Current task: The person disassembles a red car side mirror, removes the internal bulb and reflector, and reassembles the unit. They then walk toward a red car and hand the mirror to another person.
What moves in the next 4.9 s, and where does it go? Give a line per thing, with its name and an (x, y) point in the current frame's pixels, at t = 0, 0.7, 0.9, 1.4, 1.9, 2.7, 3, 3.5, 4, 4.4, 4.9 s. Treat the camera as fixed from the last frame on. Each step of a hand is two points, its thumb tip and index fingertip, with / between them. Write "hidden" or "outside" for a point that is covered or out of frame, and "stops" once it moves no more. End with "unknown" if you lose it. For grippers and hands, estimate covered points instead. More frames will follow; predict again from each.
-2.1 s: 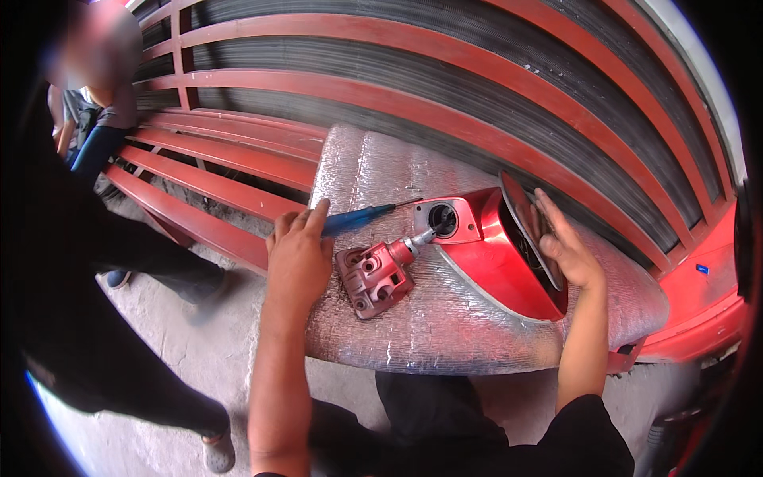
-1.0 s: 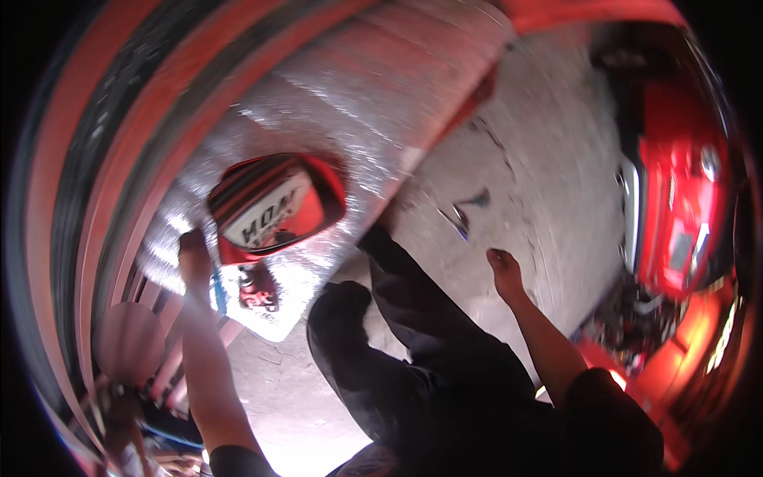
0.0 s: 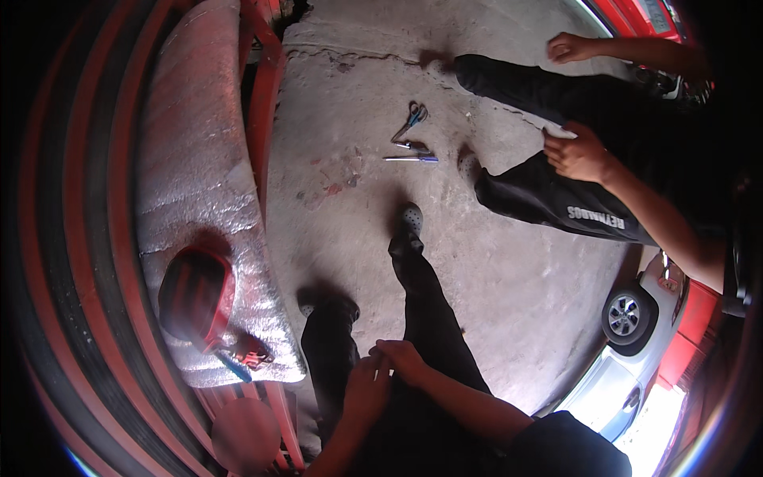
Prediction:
blue-handled screwdriver: (232, 365) (232, 365) (232, 365) (232, 365) (232, 365) (232, 365) (232, 365) (234, 343) (225, 349) (229, 349) (235, 352)
left hand: (383, 376)/(382, 365) (380, 382)/(360, 367) (368, 385)/(348, 369) unknown
right hand: (381, 344)/(372, 351) (446, 218)/(439, 215) (412, 251)/(407, 249) (418, 264)/(413, 262) (431, 247)/(422, 240) (408, 221)/(392, 215) (375, 226)/(361, 218) (278, 317)/(278, 314) (250, 261)/(247, 286) (227, 289)/(234, 299) (235, 306)/(236, 309)

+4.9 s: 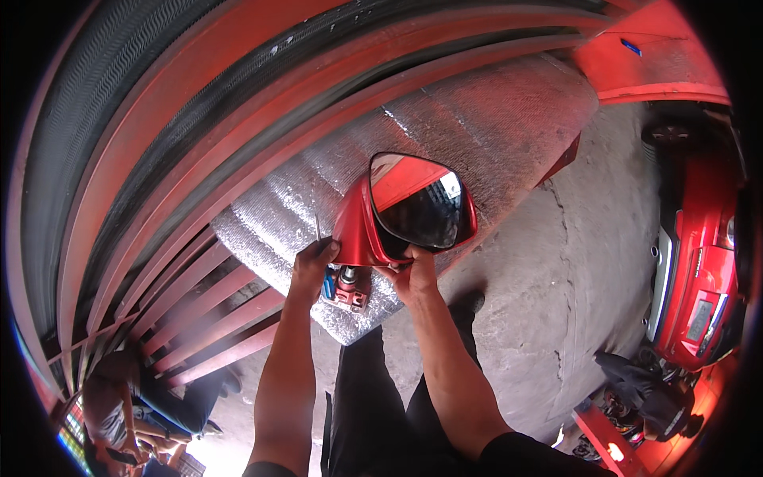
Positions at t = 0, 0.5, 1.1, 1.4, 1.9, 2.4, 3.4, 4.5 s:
red car side mirror with mounting base: (405, 212) (437, 228) (453, 236) (463, 245) (522, 318) (549, 408) outside (587, 454)
blue-handled screwdriver: (327, 270) (348, 284) (345, 282) (349, 283) (389, 325) (444, 380) (533, 451) hidden
left hand: (335, 242)/(338, 243) (356, 254)/(362, 251) (376, 297)/(331, 265) (382, 300)/(338, 271) (415, 350)/(374, 306) (449, 401)/(441, 355) (526, 461)/(535, 447) (588, 437)/(585, 429)
right hand: (404, 248)/(403, 251) (438, 262)/(424, 259) (455, 268)/(442, 263) (460, 281)/(452, 274) (511, 347)/(502, 327) (534, 419)/(525, 401) outside (574, 457)/(575, 449)

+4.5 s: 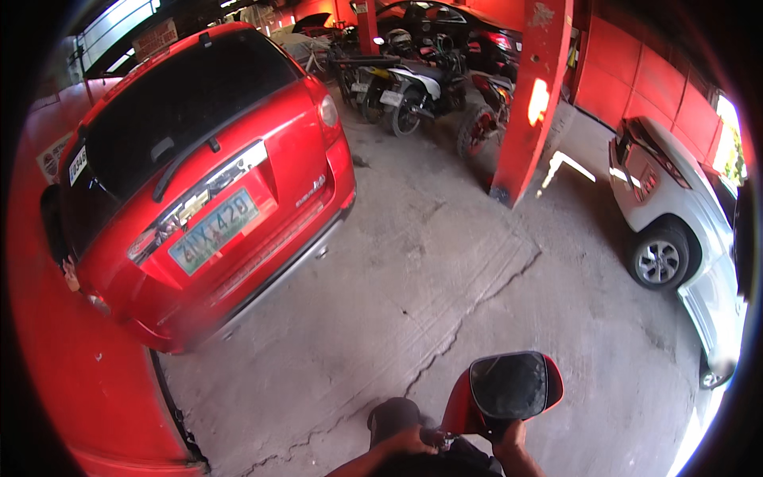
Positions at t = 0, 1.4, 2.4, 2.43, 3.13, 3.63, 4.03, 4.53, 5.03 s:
red car side mirror with mounting base: (504, 392) (454, 136) (372, 97) (370, 96) (347, 91) (340, 89) (341, 90) (332, 85) (322, 84)
blue-handled screwdriver: hidden (405, 163) (344, 117) (342, 115) (327, 109) (317, 107) (315, 106) (315, 100) (306, 98)
left hand: (434, 456)/(434, 441) (414, 165)/(413, 167) (353, 114)/(350, 117) (351, 113)/(348, 116) (332, 106)/(330, 109) (322, 104)/(319, 108) (321, 103)/(317, 107) (321, 97)/(318, 100) (311, 95)/(309, 98)
right hand: (513, 412)/(499, 405) (463, 133)/(455, 141) (381, 101)/(377, 105) (379, 101)/(375, 105) (354, 92)/(352, 96) (347, 92)/(345, 95) (349, 93)/(347, 97) (338, 87)/(335, 90) (329, 86)/(326, 89)

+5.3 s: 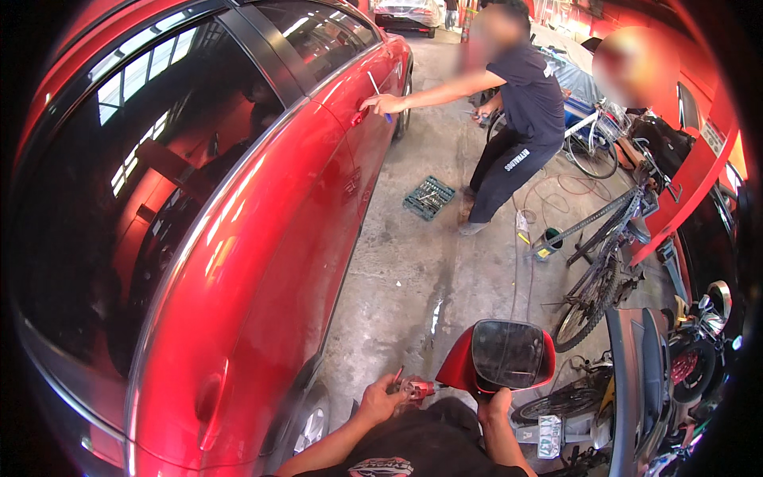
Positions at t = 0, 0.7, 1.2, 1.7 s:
red car side mirror with mounting base: (498, 358) (473, 279) (444, 245) (396, 180)
blue-handled screwdriver: (393, 385) (401, 331) (401, 305) (384, 226)
left hand: (407, 393)/(401, 382) (416, 329)/(404, 328) (410, 303)/(402, 306) (389, 223)/(384, 227)
right hand: (499, 381)/(493, 369) (485, 295)/(474, 294) (456, 263)/(446, 265) (413, 195)/(409, 196)

